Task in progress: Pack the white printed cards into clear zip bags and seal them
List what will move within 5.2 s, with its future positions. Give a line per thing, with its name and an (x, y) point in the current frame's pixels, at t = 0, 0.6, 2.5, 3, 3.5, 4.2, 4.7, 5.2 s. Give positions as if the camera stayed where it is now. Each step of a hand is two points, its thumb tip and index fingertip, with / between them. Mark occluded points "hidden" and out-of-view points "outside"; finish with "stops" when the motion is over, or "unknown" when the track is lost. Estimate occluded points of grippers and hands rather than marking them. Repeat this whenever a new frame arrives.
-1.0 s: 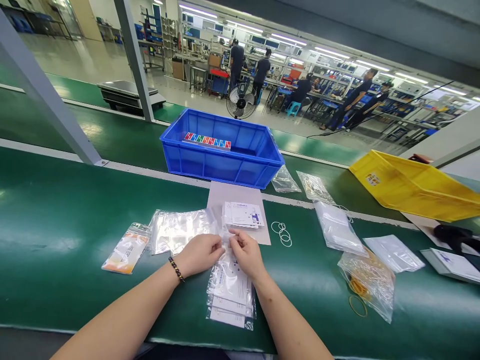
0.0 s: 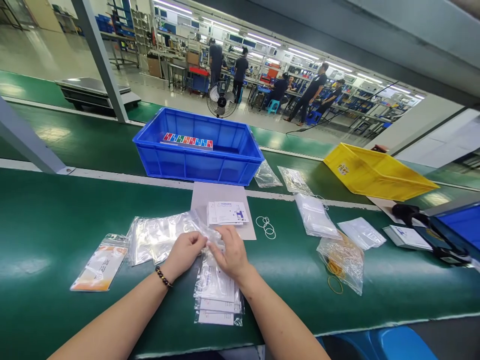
clear zip bag: (210, 263) (199, 275) (234, 261) (208, 269) (203, 274) (203, 273) (202, 274) (207, 275)
white printed card: (227, 212) (227, 212) hidden (205, 274) (202, 280) (201, 281) (201, 280) (206, 282)
left hand: (208, 237)/(198, 250) (201, 247)/(195, 255) unknown
right hand: (214, 240)/(212, 235) (220, 251)/(228, 258) (210, 248)/(214, 244) (220, 241)/(221, 243) (220, 243)/(221, 248) (218, 245)/(220, 246) (218, 244)/(220, 249) (222, 243)/(223, 250)

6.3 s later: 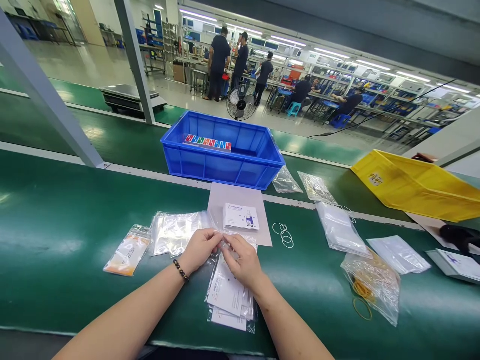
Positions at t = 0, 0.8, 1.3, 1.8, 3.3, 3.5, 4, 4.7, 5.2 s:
clear zip bag: (225, 265) (230, 265) (227, 271) (229, 271) (222, 280) (217, 282) (233, 279) (230, 282) (234, 270)
white printed card: (241, 216) (241, 216) (241, 216) (241, 216) (243, 228) (237, 247) (233, 286) (231, 289) (235, 276)
left hand: (224, 234)/(219, 247) (224, 242)/(213, 250) (222, 245)/(226, 241) (222, 250)/(217, 254) (226, 253)/(226, 258) (228, 250)/(227, 255) (230, 246)/(227, 243) (228, 250)/(227, 256) (200, 233)/(198, 235)
right hand: (227, 247)/(219, 238) (239, 236)/(236, 242) (234, 249)/(229, 255) (250, 227)/(250, 220) (258, 226)/(260, 220) (250, 235)/(247, 228) (239, 250)/(234, 240) (233, 248)/(235, 255) (247, 235)/(246, 237)

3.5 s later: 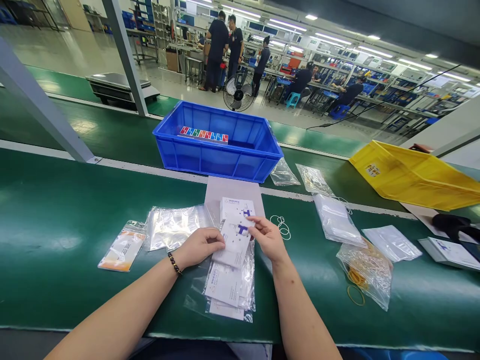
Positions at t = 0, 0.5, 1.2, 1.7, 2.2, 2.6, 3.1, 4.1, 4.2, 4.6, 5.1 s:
clear zip bag: (212, 277) (229, 273) (225, 277) (230, 264) (228, 275) (228, 275) (228, 275) (228, 275) (228, 275) (228, 275) hidden
white printed card: (233, 241) (230, 279) (228, 282) (232, 270) (229, 278) (229, 278) (229, 278) (229, 278) (229, 278) (229, 278) hidden
clear zip bag: hidden hidden hidden (178, 223) (218, 261) (217, 259) (219, 260) (214, 269) (214, 270) (211, 272) (221, 271)
white printed card: (237, 208) (237, 208) (237, 208) (237, 208) (237, 208) (237, 208) (237, 208) (237, 208) (236, 209) (234, 231) (218, 278)
left hand: (225, 244)/(224, 249) (227, 240)/(224, 236) (225, 243)/(224, 250) (197, 227)/(195, 229) (222, 246)/(214, 253) (222, 231)/(216, 243) (223, 239)/(212, 247) (220, 246)/(216, 250) (221, 248)/(218, 252) (222, 242)/(221, 247) (226, 240)/(225, 236)
right hand: (247, 228)/(244, 221) (235, 243)/(231, 234) (230, 242)/(232, 249) (244, 229)/(243, 230) (230, 232)/(225, 227) (224, 239)/(218, 237) (232, 232)/(228, 233) (249, 218)/(250, 210) (254, 215)/(255, 208) (256, 217)/(257, 215) (234, 247)/(231, 242)

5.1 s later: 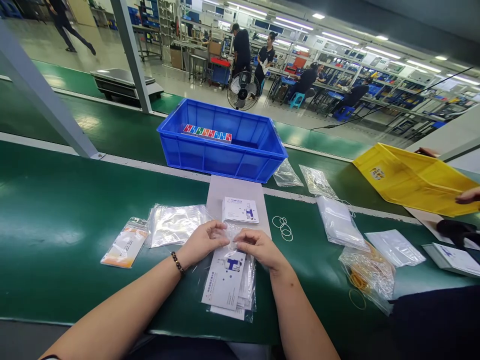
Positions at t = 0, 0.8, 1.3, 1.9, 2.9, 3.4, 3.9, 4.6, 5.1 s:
clear zip bag: (225, 271) (226, 277) (234, 259) (234, 267) stops
white printed card: (224, 278) (225, 283) (236, 265) (235, 270) stops
clear zip bag: hidden hidden (185, 231) (216, 261) (222, 259) (209, 272) (206, 281) stops
white printed card: (240, 209) (240, 209) (240, 209) (240, 209) (240, 209) (240, 209) (240, 209) (243, 208) (253, 206)
left hand: (228, 240)/(227, 235) (229, 241)/(227, 247) (209, 235)/(202, 236) (225, 247)/(218, 250) (220, 226)/(212, 240) (216, 239)/(211, 245) (221, 247)/(218, 251) (226, 249)/(223, 254) (223, 246)/(221, 253)
right hand: (236, 246)/(233, 242) (232, 242)/(233, 249) (247, 229)/(243, 225) (231, 234)/(225, 230) (227, 236)/(225, 232) (236, 241)/(237, 247) (258, 216)/(262, 206) (253, 214)/(257, 208) (270, 212)/(272, 207)

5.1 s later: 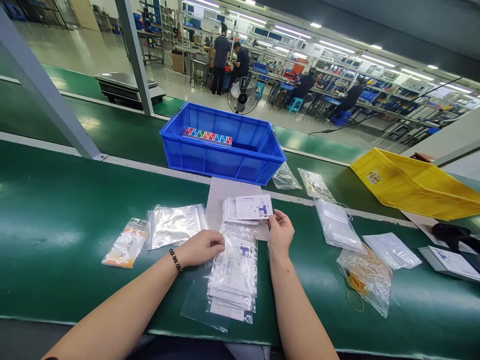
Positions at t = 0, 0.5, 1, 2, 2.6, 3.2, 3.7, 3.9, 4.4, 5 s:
clear zip bag: (207, 284) (218, 274) (225, 272) (235, 262) (234, 274) stops
white printed card: (253, 207) (227, 266) (227, 278) (236, 267) (234, 276) stops
clear zip bag: hidden hidden hidden (180, 224) (225, 261) (226, 262) (225, 260) (222, 261) (218, 258) (224, 266)
left hand: (223, 247)/(221, 254) (226, 240)/(225, 246) (226, 238)/(222, 242) (197, 228)/(194, 230) (223, 235)/(220, 242) (226, 237)/(217, 247) (226, 238)/(216, 247) (219, 230)/(210, 241) (218, 228)/(210, 237) (218, 244)/(213, 251)
right hand: (270, 214)/(271, 210) (242, 240)/(239, 240) (237, 244)/(234, 237) (247, 231)/(245, 228) (228, 240)/(219, 228) (231, 237)/(231, 249) (235, 231)/(231, 235) (227, 238)/(222, 231) (231, 238)/(221, 238) (240, 242)/(242, 246)

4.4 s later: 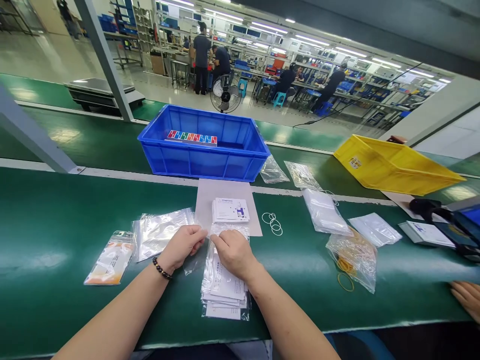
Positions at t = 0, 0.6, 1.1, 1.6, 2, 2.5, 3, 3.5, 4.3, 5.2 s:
clear zip bag: (209, 260) (216, 267) (208, 272) (207, 271) (218, 272) (217, 267) (216, 265) (212, 267) (212, 271) (226, 260)
white printed card: (231, 209) (231, 209) (236, 205) (226, 242) (218, 278) (217, 273) (216, 271) (213, 273) (213, 277) (226, 265)
left hand: (207, 230)/(200, 240) (208, 246)/(203, 254) (213, 248)/(210, 256) (215, 242)/(213, 250) (218, 238)/(216, 235) (215, 235)/(212, 237) (211, 232)/(208, 234) (209, 230)/(206, 236) (215, 236)/(211, 240) (187, 231)/(182, 233)
right hand: (220, 239)/(212, 239) (230, 241)/(233, 245) (254, 209)/(253, 215) (242, 225)/(238, 224) (227, 245)/(220, 240) (227, 237)/(228, 244) (229, 235)/(229, 240) (272, 212)/(238, 204) (224, 238)/(225, 243) (233, 235)/(229, 231)

